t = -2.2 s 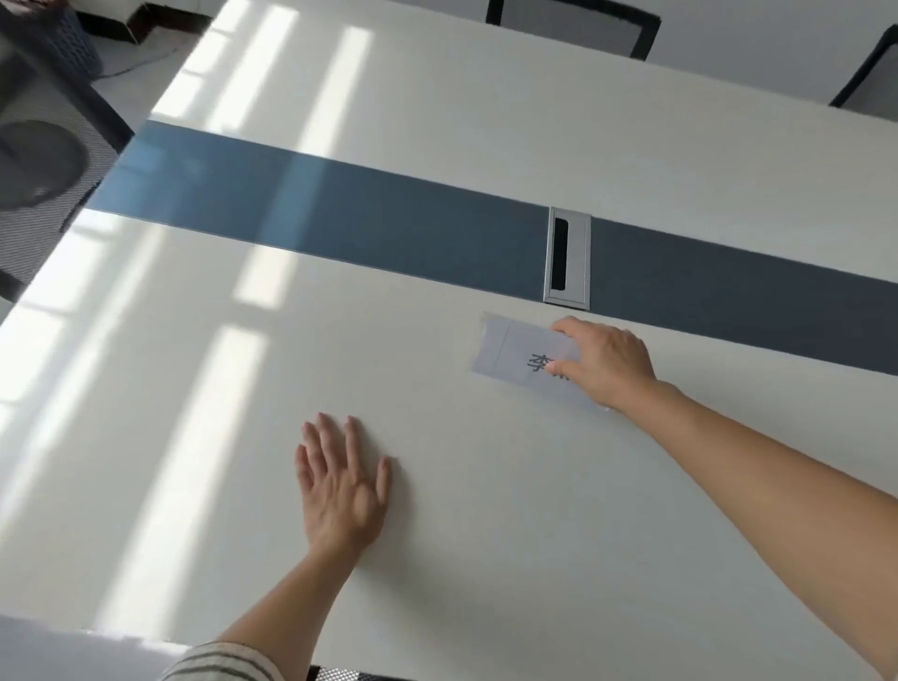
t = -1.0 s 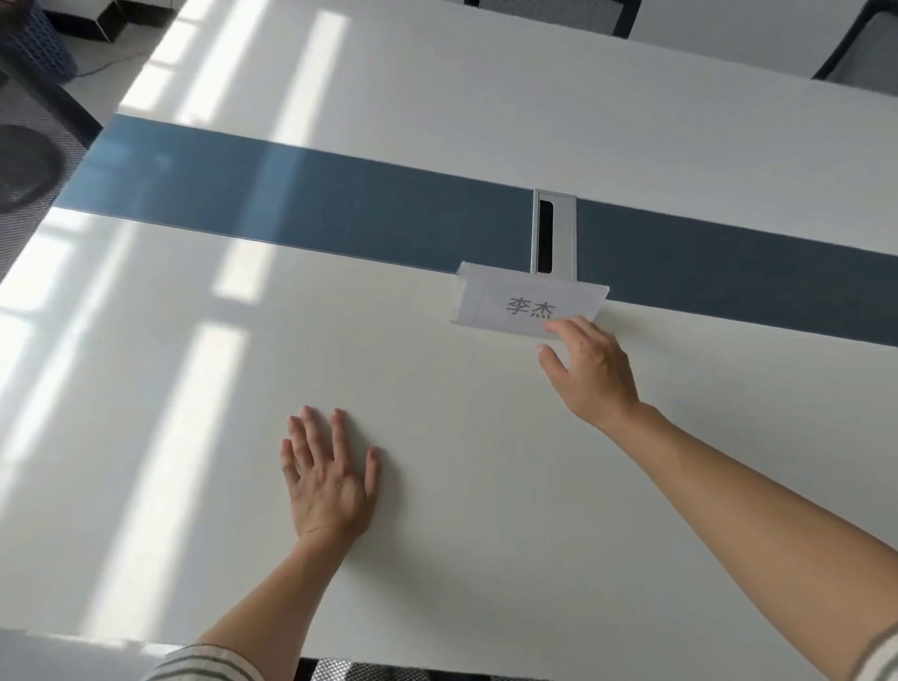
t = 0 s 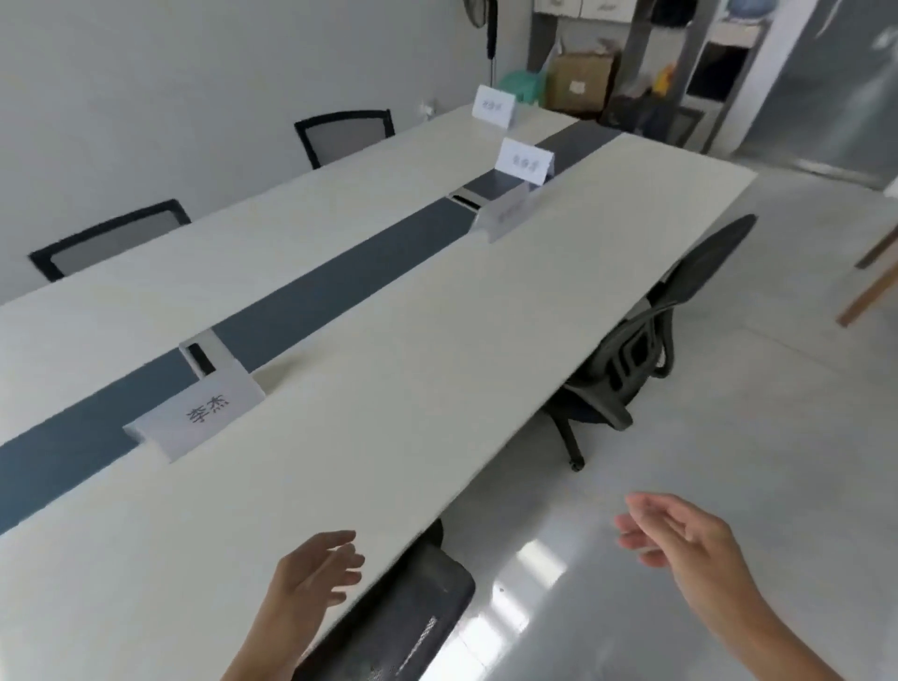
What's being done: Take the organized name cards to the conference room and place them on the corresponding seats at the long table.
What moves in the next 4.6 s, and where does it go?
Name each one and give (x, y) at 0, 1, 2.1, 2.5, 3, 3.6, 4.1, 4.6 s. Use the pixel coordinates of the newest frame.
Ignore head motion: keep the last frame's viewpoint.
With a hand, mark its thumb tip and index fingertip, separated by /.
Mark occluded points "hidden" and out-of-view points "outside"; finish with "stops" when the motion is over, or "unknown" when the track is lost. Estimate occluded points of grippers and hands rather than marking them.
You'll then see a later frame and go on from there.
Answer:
left hand: (347, 553)/(359, 547) (797, 228)/(809, 230) (843, 91)/(847, 93) (823, 71)/(826, 71) (772, 55)/(773, 55) (728, 5)/(726, 7) (670, 14)/(670, 13) (607, 1)/(605, 2)
right hand: (635, 508)/(623, 508) outside outside outside (859, 37)/(856, 35) (788, 17)/(785, 14) (707, 1)/(704, 1) outside

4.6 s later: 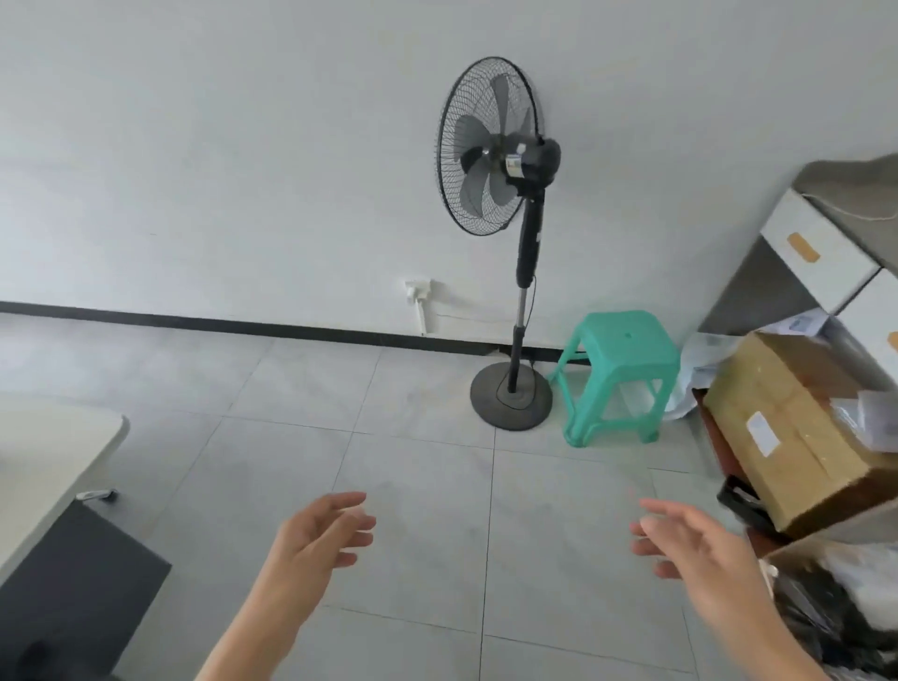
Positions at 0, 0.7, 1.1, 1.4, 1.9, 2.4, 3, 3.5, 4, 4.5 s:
white name card 左亮平: outside outside outside outside outside outside outside outside outside (32, 241)
left hand: (360, 513)/(370, 502) (201, 401)/(208, 395) (66, 399)/(73, 394) outside outside outside outside outside outside outside
right hand: (645, 527)/(638, 513) (355, 276)/(350, 275) (216, 281)/(207, 279) (123, 285)/(116, 285) outside outside outside outside outside (51, 229)/(53, 239)

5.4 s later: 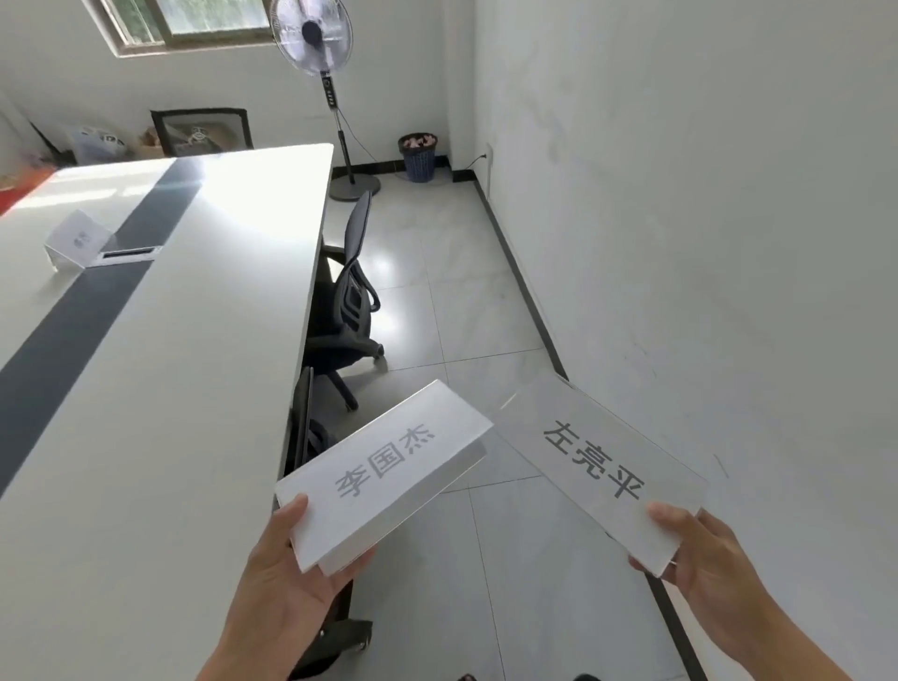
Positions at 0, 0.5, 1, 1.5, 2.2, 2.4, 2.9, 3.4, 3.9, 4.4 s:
white name card 左亮平: (596, 466) (458, 284) (298, 300) (151, 340) (109, 366) (125, 372) (131, 367) (141, 342) (238, 259) (418, 171)
white name card 李国杰: (384, 469) (327, 369) (193, 463) (35, 518) (38, 537) (30, 538) outside outside outside outside
left hand: (311, 499)/(337, 471) (288, 375)/(293, 367) (146, 482)/(153, 462) outside outside outside outside outside (165, 266)/(180, 280) (396, 200)/(381, 209)
right hand: (647, 516)/(629, 497) (493, 300)/(486, 307) (334, 297)/(330, 302) (198, 329)/(192, 335) (141, 349)/(165, 363) (168, 353)/(171, 365) (175, 348)/(178, 358) (189, 330)/(188, 337) (279, 255)/(276, 261) (441, 175)/(440, 197)

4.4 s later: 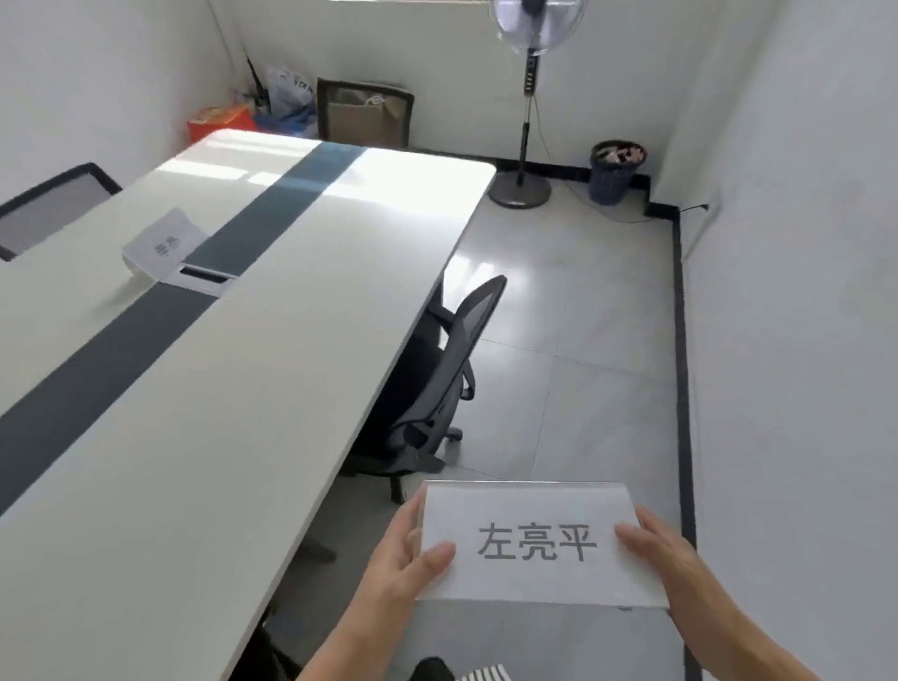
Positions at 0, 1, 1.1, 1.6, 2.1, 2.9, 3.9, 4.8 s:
white name card 左亮平: (539, 543) (533, 224) (522, 215) (451, 228) (321, 261) (258, 275) stops
left hand: (462, 562)/(448, 490) (504, 194)/(488, 204) (491, 183)/(478, 205) (447, 200)/(432, 210) (319, 248)/(309, 243) (250, 264)/(237, 259) (330, 281)/(327, 281) (679, 454)/(666, 462)
right hand: (603, 536)/(584, 525) (573, 173)/(564, 207) (558, 162)/(548, 186) (453, 163)/(447, 179) (361, 224)/(359, 228) (372, 268)/(368, 260) (388, 246)/(385, 251) (505, 348)/(499, 361)

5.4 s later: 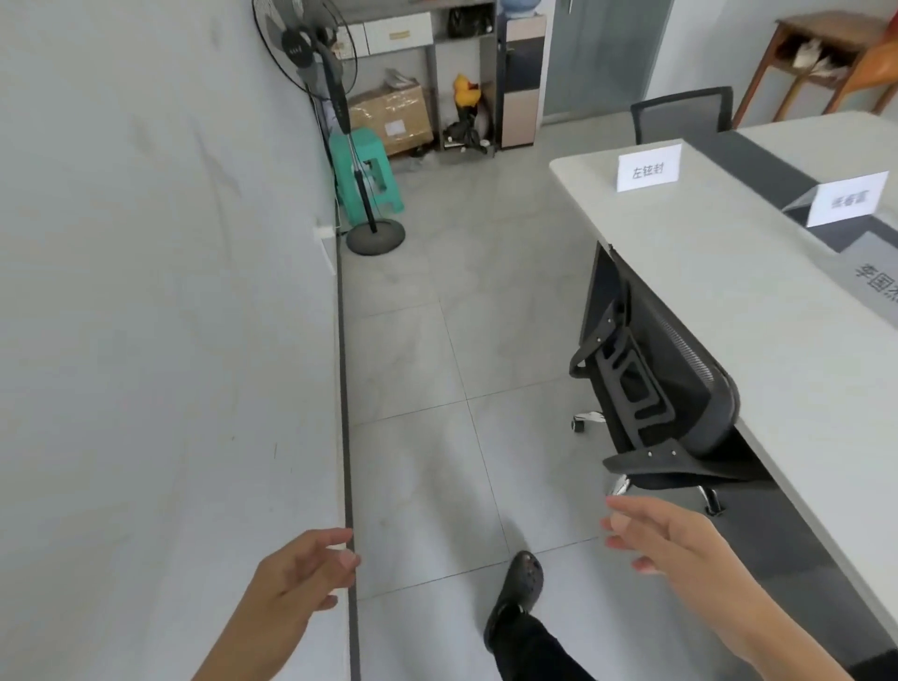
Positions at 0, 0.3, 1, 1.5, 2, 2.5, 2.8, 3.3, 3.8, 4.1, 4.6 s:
white name card 左铉封: (648, 168) (648, 168) (648, 168) (648, 168) (648, 168) (648, 168) (641, 170) (628, 91) (548, 79) (499, 118) (512, 208)
left hand: (344, 557)/(355, 541) (344, 356)/(351, 345) (366, 158)/(372, 157) (453, 98)/(457, 97) (512, 71)/(515, 71) (584, 43)/(589, 54) (591, 61)/(595, 67) (605, 38)/(610, 46) (566, 45)/(579, 69) (526, 81)/(529, 106) (542, 168)/(539, 183)
right hand: (614, 526)/(601, 509) (543, 336)/(536, 331) (505, 174)/(500, 173) (551, 121)/(547, 122) (588, 95)/(586, 95) (614, 129)/(635, 137) (617, 157)/(632, 171) (611, 72)/(614, 91) (530, 61)/(542, 74) (472, 114)/(476, 125) (416, 209)/(419, 214)

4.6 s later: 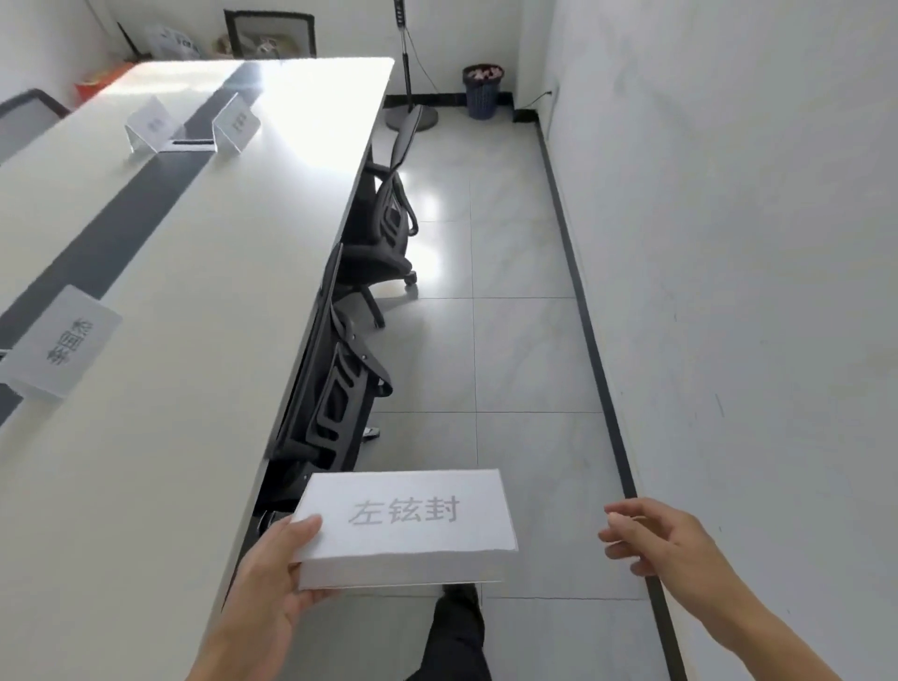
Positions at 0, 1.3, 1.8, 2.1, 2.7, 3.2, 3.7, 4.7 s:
white name card 左铉封: (404, 522) (486, 108) (485, 43) (467, 28) outside outside outside outside
left hand: (322, 524)/(341, 513) (462, 72)/(466, 81) (464, 8)/(467, 16) outside outside outside outside outside
right hand: (611, 516)/(603, 514) (580, 83)/(576, 88) (559, 29)/(555, 33) (538, 5)/(536, 9) outside outside outside outside

